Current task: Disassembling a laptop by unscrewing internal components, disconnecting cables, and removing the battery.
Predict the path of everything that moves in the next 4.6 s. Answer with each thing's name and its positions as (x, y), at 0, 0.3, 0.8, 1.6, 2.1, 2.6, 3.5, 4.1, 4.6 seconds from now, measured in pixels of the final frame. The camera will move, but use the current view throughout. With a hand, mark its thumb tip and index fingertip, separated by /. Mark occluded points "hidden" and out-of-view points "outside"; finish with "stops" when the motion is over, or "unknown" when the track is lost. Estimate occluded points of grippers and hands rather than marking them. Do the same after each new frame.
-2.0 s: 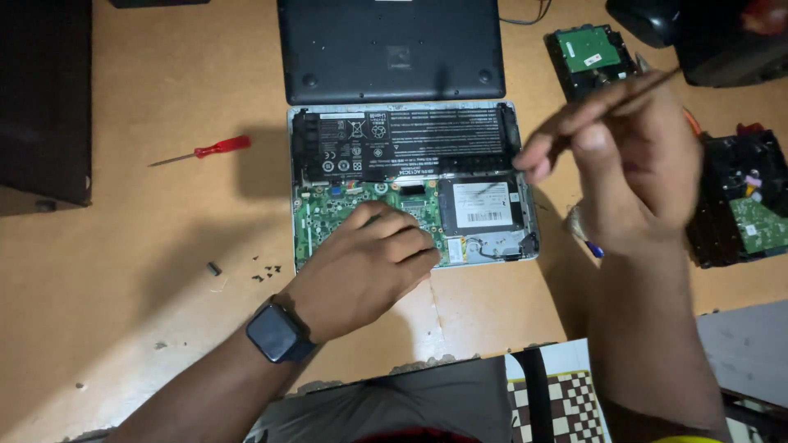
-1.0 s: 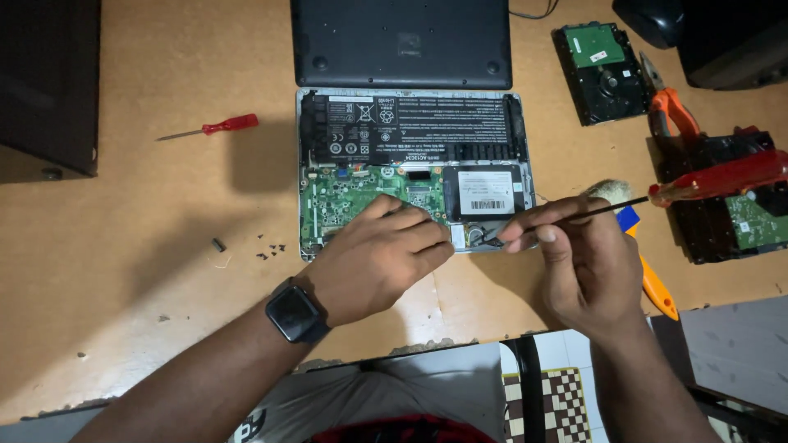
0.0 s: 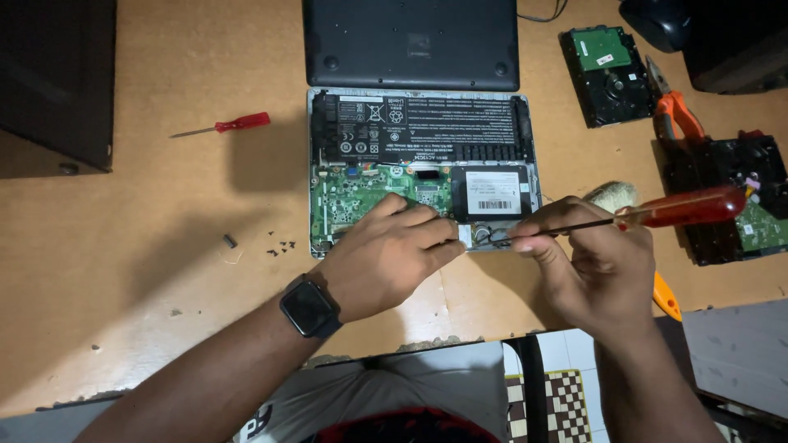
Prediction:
long red-handled screwdriver: (609, 221) (610, 218) (600, 208) (608, 214) (601, 214) (637, 195) (683, 231) (624, 271) (636, 257)
left hand: (442, 249)/(457, 246) (440, 252)/(458, 245) (496, 245)/(523, 171) (562, 215)/(587, 211) (575, 234)/(564, 213) (486, 132)/(494, 127) (437, 251)/(433, 264) (249, 280)/(258, 264) (231, 297)/(231, 277)
right hand: (514, 239)/(516, 247) (529, 237)/(508, 239) (533, 235)/(506, 236) (536, 232)/(546, 256) (526, 235)/(528, 230) (546, 223)/(533, 222) (580, 243)/(575, 230) (586, 270)/(588, 251) (593, 265)/(596, 245)

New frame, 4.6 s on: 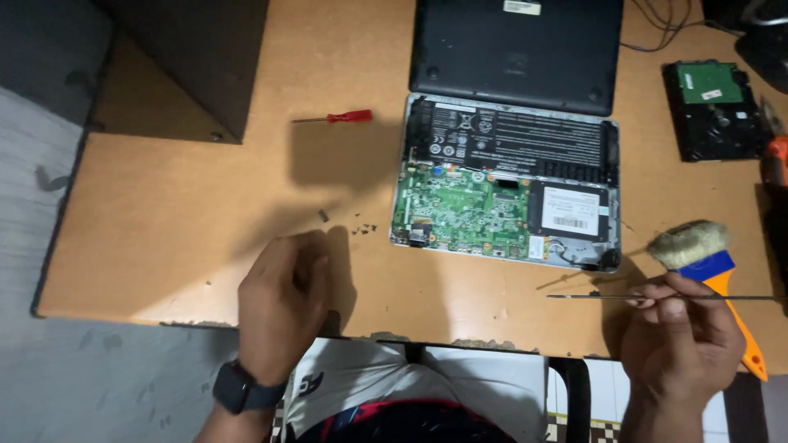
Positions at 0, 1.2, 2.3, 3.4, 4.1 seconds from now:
long red-handled screwdriver: (720, 298) (770, 154) (718, 177) (708, 130) (706, 129)
left hand: (320, 262)/(322, 245) (566, 226)/(564, 205) (549, 222)/(548, 227) (350, 228)/(342, 227) (294, 214)/(306, 203)
right hand: (668, 298)/(674, 279) (649, 193)/(620, 190) (614, 211)/(597, 210) (662, 144)/(655, 133) (693, 136)/(683, 124)

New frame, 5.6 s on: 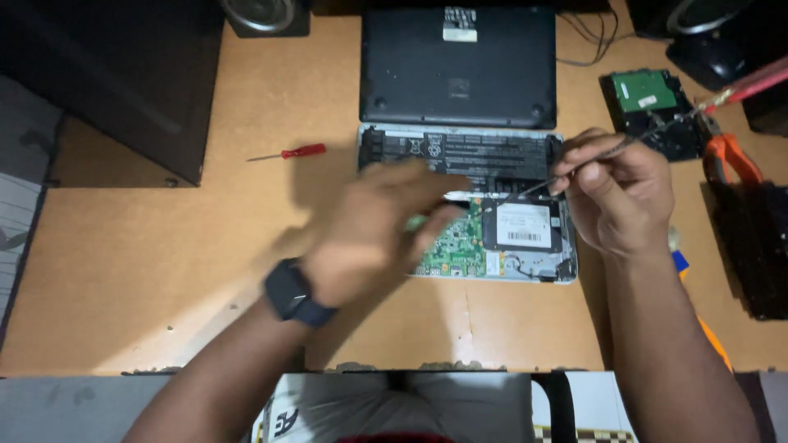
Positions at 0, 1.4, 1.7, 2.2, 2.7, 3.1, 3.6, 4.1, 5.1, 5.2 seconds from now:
long red-handled screwdriver: (646, 134) (650, 114) (654, 112) (655, 113) (628, 135) (610, 169) (614, 175) (680, 160) (435, 182) (429, 184)
left hand: (454, 215)/(465, 184) (257, 230)/(262, 225) (266, 223)/(267, 229) (247, 233)/(259, 234) (353, 210)/(354, 206) (465, 220)/(481, 211) (452, 221)/(466, 216) (374, 162)/(386, 150) (399, 190)/(401, 191) (409, 193)/(401, 190)
right hand: (579, 170)/(569, 158) (600, 150)/(592, 141) (601, 151)/(593, 141) (601, 152)/(592, 142) (573, 176)/(564, 169) (529, 208)/(520, 205) (526, 211)/(523, 205) (606, 159)/(593, 148) (417, 187)/(413, 184) (410, 186)/(410, 185)

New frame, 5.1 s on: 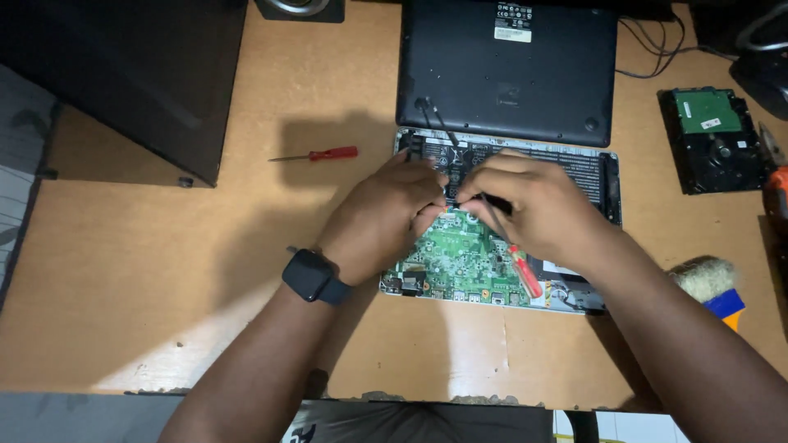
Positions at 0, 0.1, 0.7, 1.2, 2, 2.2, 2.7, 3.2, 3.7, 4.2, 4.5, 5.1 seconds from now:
long red-handled screwdriver: (486, 206) (479, 207) (476, 210) (475, 212) (467, 206) (478, 210) (621, 185) (625, 185) (624, 184) (623, 184) (624, 185) (700, 191)
left hand: (441, 208)/(441, 208) (449, 211)/(440, 207) (438, 206)/(437, 206) (433, 198)/(440, 196) (417, 208)/(428, 207) (424, 220)/(427, 219) (406, 228)/(419, 221) (430, 206)/(442, 210) (431, 201)/(437, 205) (421, 191)/(438, 195) (399, 177)/(423, 178) (392, 170)/(416, 158)
right hand: (465, 208)/(462, 205) (457, 207)/(458, 206) (462, 212)/(461, 210) (460, 209)/(455, 207) (457, 209)/(458, 208) (463, 212)/(458, 209) (593, 176)/(590, 169) (602, 175)/(598, 169) (600, 175)/(597, 167) (598, 174)/(595, 166) (601, 174)/(595, 165) (671, 161)/(654, 131)

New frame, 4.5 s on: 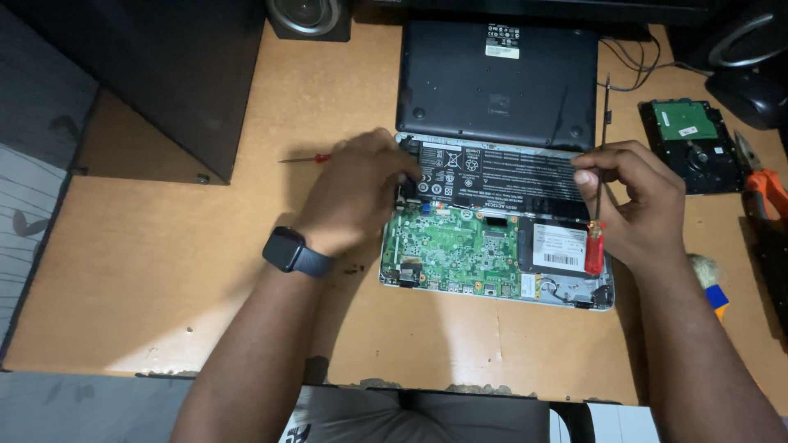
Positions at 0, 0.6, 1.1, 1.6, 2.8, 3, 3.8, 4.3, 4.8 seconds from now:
long red-handled screwdriver: (601, 181) (667, 183) (664, 181) (658, 177) (669, 173) (693, 170) (742, 137) (780, 136) (766, 131)
left hand: (395, 176)/(418, 176) (388, 166)/(411, 157) (355, 162)/(375, 165) (381, 200)/(407, 205) (393, 179)/(402, 191) (412, 185)/(422, 177) (424, 195)/(426, 164) (412, 187)/(421, 168) (417, 183)/(428, 165)
right hand: (579, 171)/(575, 164) (639, 155)/(625, 131) (642, 154)/(627, 130) (633, 155)/(623, 129) (644, 158)/(630, 130) (678, 156)/(640, 145) (718, 125)/(685, 133) (720, 148)/(688, 163) (700, 150)/(673, 175)

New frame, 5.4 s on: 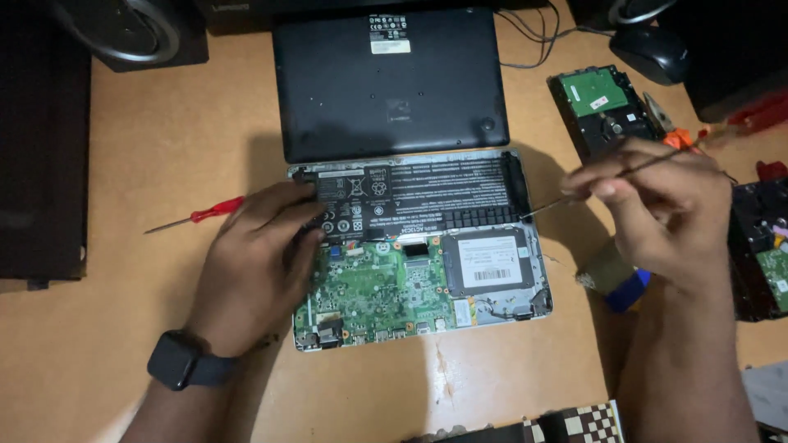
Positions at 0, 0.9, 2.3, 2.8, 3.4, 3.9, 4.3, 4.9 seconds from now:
long red-handled screwdriver: (659, 160) (663, 122) (667, 124) (665, 115) (679, 112) (625, 177) (607, 168) (613, 138)
left hand: (314, 232)/(322, 207) (316, 233)/(322, 211) (319, 232)/(323, 211) (312, 228)/(317, 203) (313, 230)/(323, 202) (415, 307)/(421, 250) (324, 259)/(329, 253) (221, 319)/(234, 336)
right hand: (590, 184)/(569, 188) (594, 170)/(586, 163) (617, 166)/(590, 155) (592, 162)/(610, 141) (626, 142)/(621, 125) (586, 199)/(580, 183) (584, 180)/(582, 166) (625, 135)/(622, 119)

